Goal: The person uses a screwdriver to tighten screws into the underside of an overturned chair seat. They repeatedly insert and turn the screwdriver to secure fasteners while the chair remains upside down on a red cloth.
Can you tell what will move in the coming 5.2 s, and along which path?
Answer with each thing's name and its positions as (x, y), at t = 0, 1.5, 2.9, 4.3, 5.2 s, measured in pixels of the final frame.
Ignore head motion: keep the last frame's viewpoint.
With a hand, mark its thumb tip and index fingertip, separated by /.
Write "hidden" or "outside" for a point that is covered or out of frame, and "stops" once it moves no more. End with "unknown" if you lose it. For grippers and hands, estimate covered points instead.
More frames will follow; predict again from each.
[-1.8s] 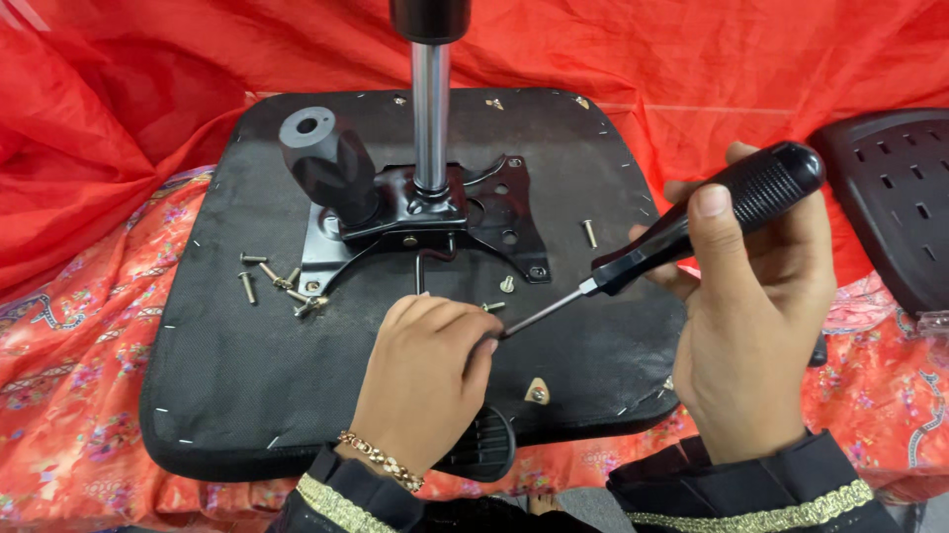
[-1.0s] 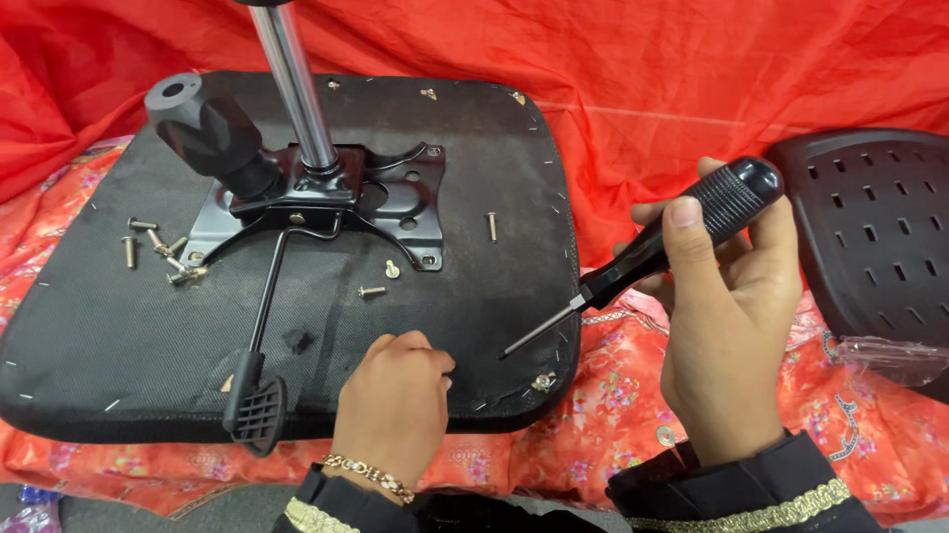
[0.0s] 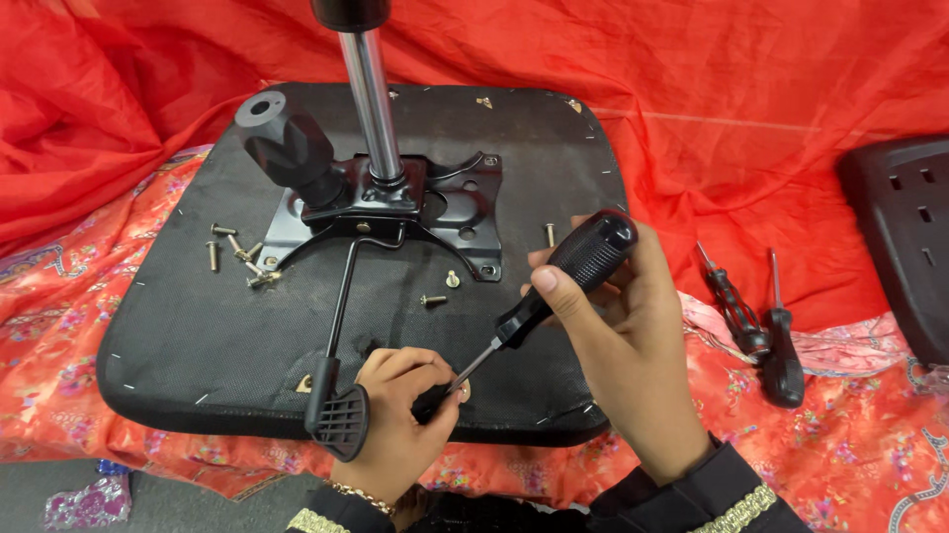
large black-handled screwdriver: (543, 299) (533, 297) (508, 297) (495, 294) (485, 288)
left hand: (456, 396)/(453, 388) (472, 406)/(474, 395) (458, 368)/(470, 360) (500, 287)/(528, 221) (537, 284)/(505, 202)
right hand: (545, 274)/(575, 231) (518, 275)/(551, 212) (480, 297)/(505, 228) (479, 323)/(464, 274) (472, 330)/(471, 229)

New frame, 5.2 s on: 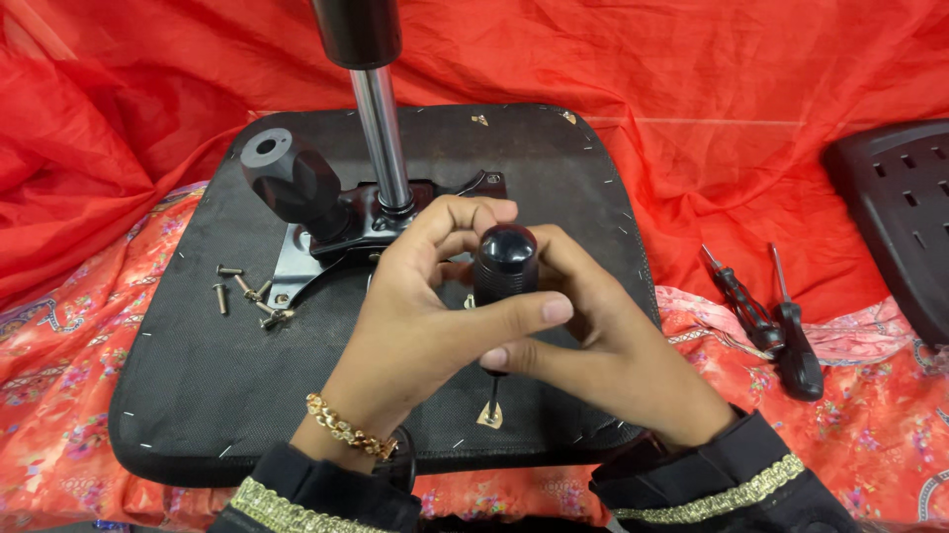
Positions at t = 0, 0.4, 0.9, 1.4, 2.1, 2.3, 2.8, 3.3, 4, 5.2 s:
large black-handled screwdriver: (501, 314) (501, 322) (499, 332) (504, 333) (510, 328) (513, 323) (545, 337) (556, 336) (515, 329) (510, 322)
left hand: (556, 310)/(517, 224) (513, 304)/(525, 232) (504, 328)/(531, 217) (583, 362)/(552, 206) (566, 346)/(556, 227) (548, 314)/(557, 259) (534, 287)/(584, 251) (589, 361)/(587, 282) (561, 334)/(542, 271) (569, 321)/(531, 250)
right hand: (490, 357)/(484, 254) (517, 339)/(492, 258) (527, 343)/(496, 279) (515, 357)/(512, 270) (552, 336)/(543, 251) (518, 380)/(525, 268) (557, 367)/(540, 267) (548, 386)/(539, 291) (508, 350)/(501, 279) (514, 340)/(509, 270)

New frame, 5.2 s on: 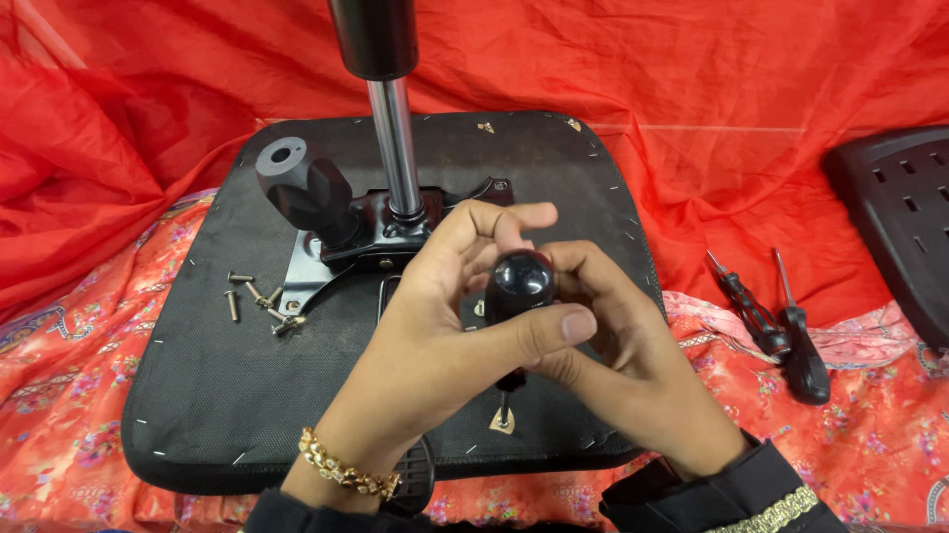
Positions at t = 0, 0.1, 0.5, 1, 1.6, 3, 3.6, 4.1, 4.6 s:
left hand: (576, 320)/(536, 250) (556, 335)/(569, 230) (574, 314)/(552, 241) (578, 323)/(566, 255) (591, 311)/(553, 243) (545, 287)/(558, 243) (542, 281)/(559, 246) (517, 269)/(549, 249) (523, 279)/(551, 246)
right hand: (519, 341)/(513, 271) (539, 328)/(517, 261) (497, 373)/(489, 269) (506, 371)/(499, 271) (511, 351)/(502, 247) (554, 328)/(530, 255) (524, 362)/(538, 240) (542, 336)/(533, 244) (545, 327)/(537, 262)

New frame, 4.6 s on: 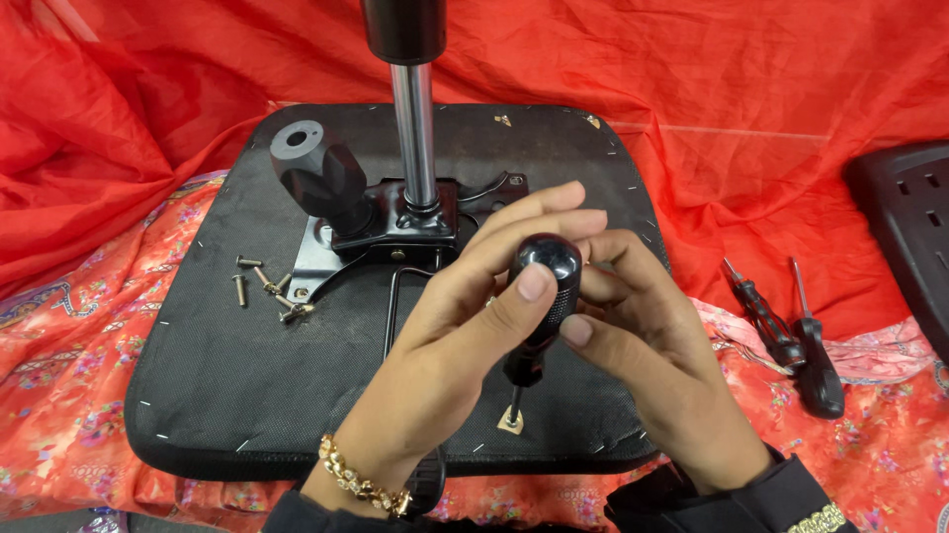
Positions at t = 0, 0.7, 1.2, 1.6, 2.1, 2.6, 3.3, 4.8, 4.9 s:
large black-handled screwdriver: (535, 318) (550, 320) (537, 319) (529, 323) (545, 319) (537, 320) (559, 318) (567, 323) (576, 319)
left hand: (557, 277)/(583, 244) (565, 286)/(583, 248) (556, 289)/(578, 204) (622, 322)/(573, 235) (612, 311)/(595, 223) (605, 334)/(607, 191) (590, 322)/(603, 224) (580, 309)/(592, 222) (597, 319)/(596, 233)
right hand: (567, 328)/(561, 260) (581, 320)/(555, 249) (570, 326)/(551, 258) (537, 362)/(552, 270) (527, 366)/(544, 263) (564, 339)/(535, 266) (585, 332)/(556, 274) (599, 339)/(583, 251) (600, 336)/(582, 255)

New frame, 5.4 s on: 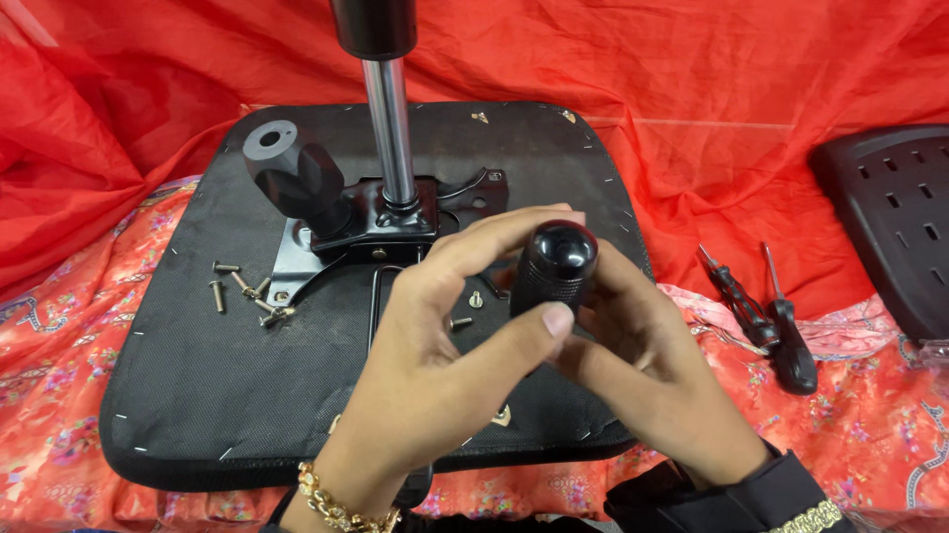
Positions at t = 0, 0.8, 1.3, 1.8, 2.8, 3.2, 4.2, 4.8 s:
left hand: (565, 323)/(567, 222) (568, 327)/(550, 229) (559, 326)/(549, 236) (533, 296)/(526, 207) (534, 317)/(534, 215) (589, 352)/(563, 206) (599, 326)/(568, 215) (620, 344)/(590, 220)
right hand: (558, 350)/(540, 247) (524, 369)/(524, 251) (528, 358)/(517, 251) (557, 321)/(522, 252) (520, 353)/(514, 250) (522, 359)/(507, 242) (530, 359)/(536, 243) (545, 353)/(554, 248)

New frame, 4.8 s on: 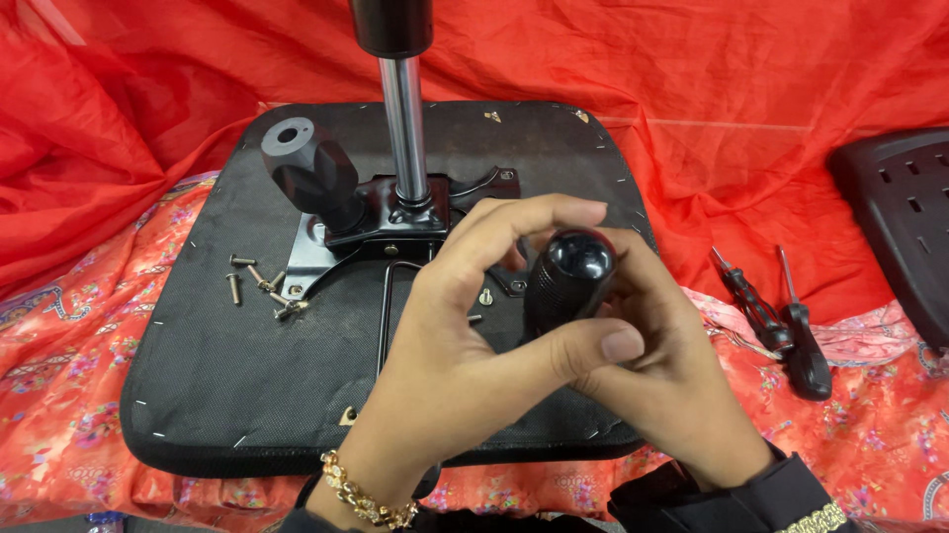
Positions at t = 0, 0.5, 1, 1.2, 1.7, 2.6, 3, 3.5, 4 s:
large black-handled screwdriver: (555, 311) (559, 305) (563, 308) (533, 312) (546, 314) (577, 290) (579, 286) (566, 285) (563, 285)
left hand: (627, 341)/(598, 218) (610, 321)/(586, 201) (616, 325)/(588, 211) (595, 323)/(600, 227) (618, 348)/(595, 214) (497, 342)/(542, 299) (519, 397)/(506, 396) (498, 425)/(505, 400) (501, 420)/(505, 400)
right hand: (552, 351)/(562, 247) (549, 346)/(545, 244) (554, 349)/(560, 242) (548, 357)/(552, 251) (538, 360)/(544, 251) (588, 303)/(624, 170) (623, 271)/(630, 167) (603, 271)/(608, 164) (574, 293)/(593, 170)

